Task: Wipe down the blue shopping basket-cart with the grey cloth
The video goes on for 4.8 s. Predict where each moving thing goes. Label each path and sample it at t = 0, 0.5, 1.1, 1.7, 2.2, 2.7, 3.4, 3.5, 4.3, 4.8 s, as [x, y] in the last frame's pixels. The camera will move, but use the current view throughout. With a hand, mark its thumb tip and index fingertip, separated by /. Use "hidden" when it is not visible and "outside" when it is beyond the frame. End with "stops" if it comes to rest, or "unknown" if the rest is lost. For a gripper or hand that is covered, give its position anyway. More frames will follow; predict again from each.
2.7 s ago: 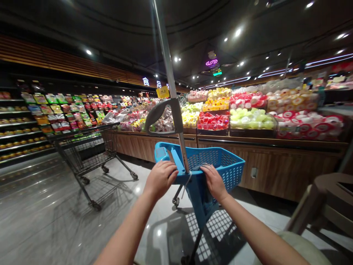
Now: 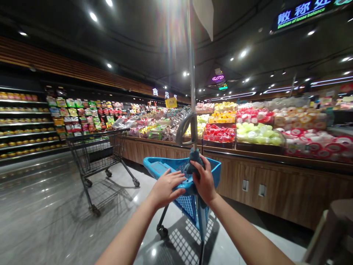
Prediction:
blue shopping basket-cart with flag: [188, 191] [184, 189] [187, 192] [188, 192] [187, 192] [186, 193] [186, 192] [185, 192] [180, 192] [178, 191]
grey cloth: [194, 162] [197, 163] [202, 161] [207, 151] [207, 152] [204, 160] [217, 182] [216, 178] [209, 176] [208, 183]
left hand: [186, 191]/[188, 179] [171, 177]/[173, 168] [179, 180]/[179, 170] [181, 180]/[181, 171] [183, 180]/[183, 171] [183, 180]/[183, 172] [183, 179]/[184, 172] [183, 179]/[183, 173] [178, 180]/[178, 175] [178, 179]/[178, 175]
right hand: [197, 173]/[191, 162] [195, 177]/[190, 167] [199, 174]/[193, 163] [198, 164]/[192, 152] [202, 166]/[195, 156] [203, 176]/[194, 169] [205, 174]/[195, 169] [204, 170]/[193, 161] [199, 165]/[188, 158] [201, 174]/[193, 170]

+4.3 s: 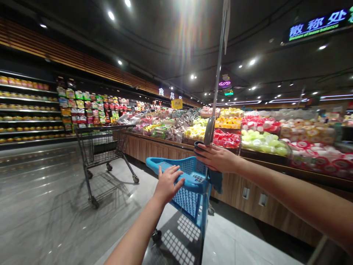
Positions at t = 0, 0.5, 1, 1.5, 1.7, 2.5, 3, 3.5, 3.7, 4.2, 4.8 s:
grey cloth: [215, 177] [214, 185] [215, 184] [216, 184] [214, 176] [214, 179] [212, 188] [215, 176] [213, 179] [214, 185] [213, 187]
right hand: [205, 166]/[196, 159] [207, 175]/[199, 171] [208, 174]/[199, 168] [210, 172]/[200, 170] [209, 165]/[199, 159] [207, 167]/[199, 163] [206, 177]/[199, 173] [209, 163]/[200, 159] [207, 167]/[199, 160] [208, 172]/[199, 170] [207, 175]/[199, 171]

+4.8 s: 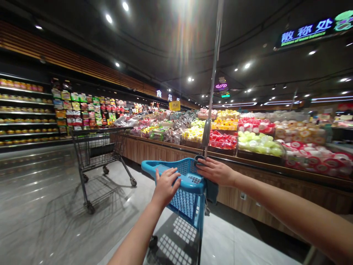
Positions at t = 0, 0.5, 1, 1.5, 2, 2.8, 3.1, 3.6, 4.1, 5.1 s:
blue shopping basket-cart with flag: [181, 194] [181, 192] [180, 192] [181, 192] [180, 191] [180, 190] [179, 190] [176, 190] [173, 191] [173, 191]
grey cloth: [211, 188] [212, 176] [211, 190] [210, 182] [211, 176] [211, 173] [212, 189] [210, 173] [209, 175] [216, 152]
left hand: [180, 178]/[182, 176] [180, 179]/[182, 176] [179, 178]/[181, 176] [181, 176]/[181, 173] [185, 168]/[183, 160] [187, 171]/[182, 157] [187, 172]/[184, 158] [188, 173]/[187, 175] [188, 174]/[186, 159] [188, 175]/[185, 159]
right hand: [206, 176]/[198, 173] [208, 164]/[198, 161] [206, 179]/[197, 176] [205, 168]/[197, 164] [207, 162]/[197, 159] [208, 160]/[198, 157] [206, 176]/[197, 173] [207, 159]/[196, 157] [204, 162]/[195, 159] [203, 137]/[199, 132]

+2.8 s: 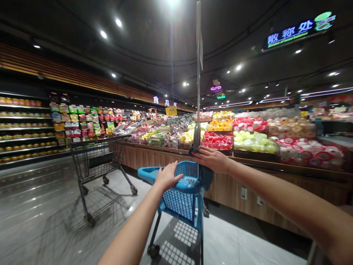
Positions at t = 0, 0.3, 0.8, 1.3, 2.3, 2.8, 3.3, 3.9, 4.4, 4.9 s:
blue shopping basket-cart with flag: [177, 194] [176, 195] [174, 195] [170, 196] [170, 196] [169, 194] [163, 195] [161, 199] [160, 202] [158, 203]
grey cloth: [205, 175] [208, 191] [204, 175] [203, 177] [206, 155] [211, 160] [211, 155] [209, 156] [209, 143] [212, 158]
left hand: [183, 175]/[178, 162] [183, 176]/[180, 163] [183, 177]/[184, 179] [184, 178]/[182, 163] [183, 179]/[181, 163] [188, 179]/[188, 174] [192, 184]/[188, 178] [187, 198]/[186, 177] [193, 202]/[192, 180] [190, 206]/[191, 183]
right hand: [202, 163]/[192, 160] [201, 178]/[192, 176] [200, 162]/[191, 160] [197, 165]/[189, 163] [193, 141]/[189, 137] [194, 145]/[190, 143] [195, 134]/[191, 135] [197, 133]/[190, 130] [201, 145]/[192, 141] [210, 145]/[199, 138]

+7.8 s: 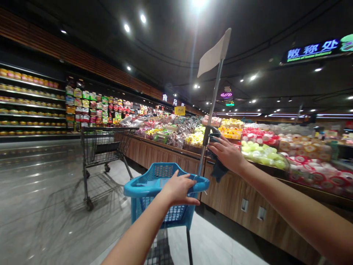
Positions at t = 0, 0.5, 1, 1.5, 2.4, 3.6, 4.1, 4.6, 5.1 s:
blue shopping basket-cart with flag: [165, 197] [166, 196] [167, 195] [171, 194] [171, 195] [177, 186] [179, 185] [194, 186] [202, 187]
grey cloth: [219, 166] [221, 189] [195, 213] [204, 213] [201, 206] [192, 193] [203, 192] [228, 211] [226, 206]
left hand: [200, 206]/[199, 185] [183, 201]/[181, 175] [184, 202]/[183, 174] [187, 201]/[185, 173] [175, 189]/[171, 170] [179, 185]/[173, 176] [169, 171]/[164, 166] [188, 176]/[185, 176] [195, 175]/[194, 170]
right hand: [216, 151]/[206, 147] [214, 170]/[203, 166] [189, 189]/[183, 177] [191, 187]/[188, 175] [196, 181]/[195, 179] [191, 172]/[190, 171] [201, 172]/[201, 172] [219, 177]/[217, 176] [224, 184]/[221, 175]

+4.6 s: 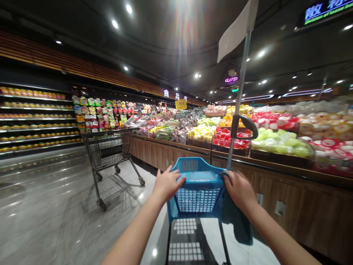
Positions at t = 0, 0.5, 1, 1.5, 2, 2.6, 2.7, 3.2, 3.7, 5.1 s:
blue shopping basket-cart with flag: [195, 189] [204, 190] [205, 191] [201, 189] [197, 191] [194, 190] stops
grey cloth: [236, 218] [234, 212] [231, 212] [247, 212] [225, 212] [213, 208] [219, 208] [225, 213] [237, 215] [222, 200]
left hand: [186, 178]/[183, 178] [195, 176]/[194, 169] [197, 178]/[195, 179] [202, 183]/[198, 167] [201, 186]/[198, 169] [200, 188]/[197, 171] stops
right hand: [223, 176]/[221, 175] [229, 185]/[226, 174] [224, 177]/[221, 171] [235, 176]/[233, 174] [220, 183]/[216, 174] [211, 180]/[208, 174] [215, 180]/[212, 174] [217, 179]/[213, 173] [228, 178]/[224, 174] [214, 174]/[213, 175]

